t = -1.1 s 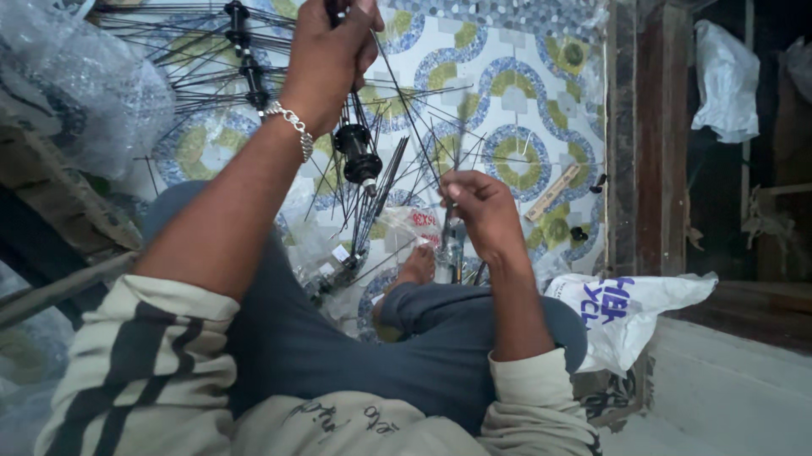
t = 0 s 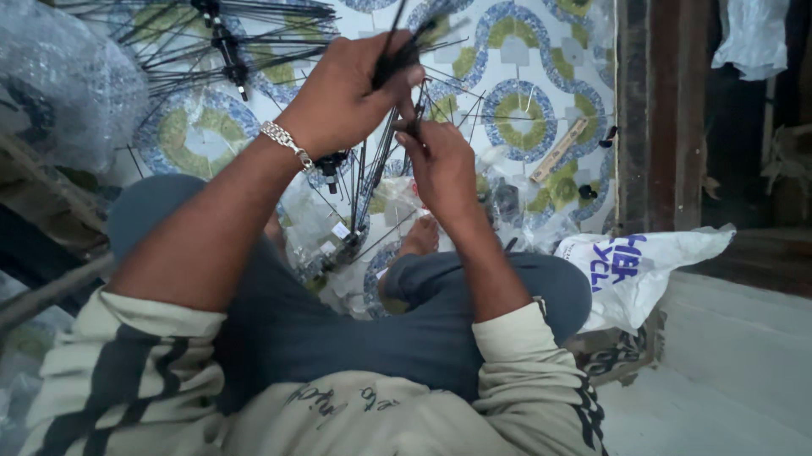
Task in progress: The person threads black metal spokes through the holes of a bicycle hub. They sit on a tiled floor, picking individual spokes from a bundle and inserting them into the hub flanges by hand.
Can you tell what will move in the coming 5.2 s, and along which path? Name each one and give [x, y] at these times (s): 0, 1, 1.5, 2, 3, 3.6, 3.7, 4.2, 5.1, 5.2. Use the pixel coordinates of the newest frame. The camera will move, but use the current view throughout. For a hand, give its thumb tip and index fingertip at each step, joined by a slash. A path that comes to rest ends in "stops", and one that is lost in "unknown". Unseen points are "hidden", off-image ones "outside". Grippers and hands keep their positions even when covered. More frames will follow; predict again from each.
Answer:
black bicycle hub with threaded spokes: [330, 160] [313, 124] [327, 140] [334, 134] [341, 129] [345, 144] [357, 148] [363, 145] [368, 137] [367, 138]
bundle of black spokes: [416, 111] [529, 53] [522, 183] [494, 191] [440, 210] [445, 176] [463, 138] [502, 197] [489, 196] [491, 195]
left hand: [418, 75]/[404, 76] outside outside/[273, 2] outside outside outside/[313, 16] outside/[318, 9] outside outside outside/[346, 2]
right hand: [404, 134]/[407, 121] [507, 53]/[510, 41] [486, 167]/[498, 152] [454, 172]/[460, 157] [406, 173]/[401, 171] [410, 154]/[411, 145] [425, 137]/[431, 130] [463, 173]/[467, 162] [440, 172]/[440, 152] [442, 171]/[442, 153]

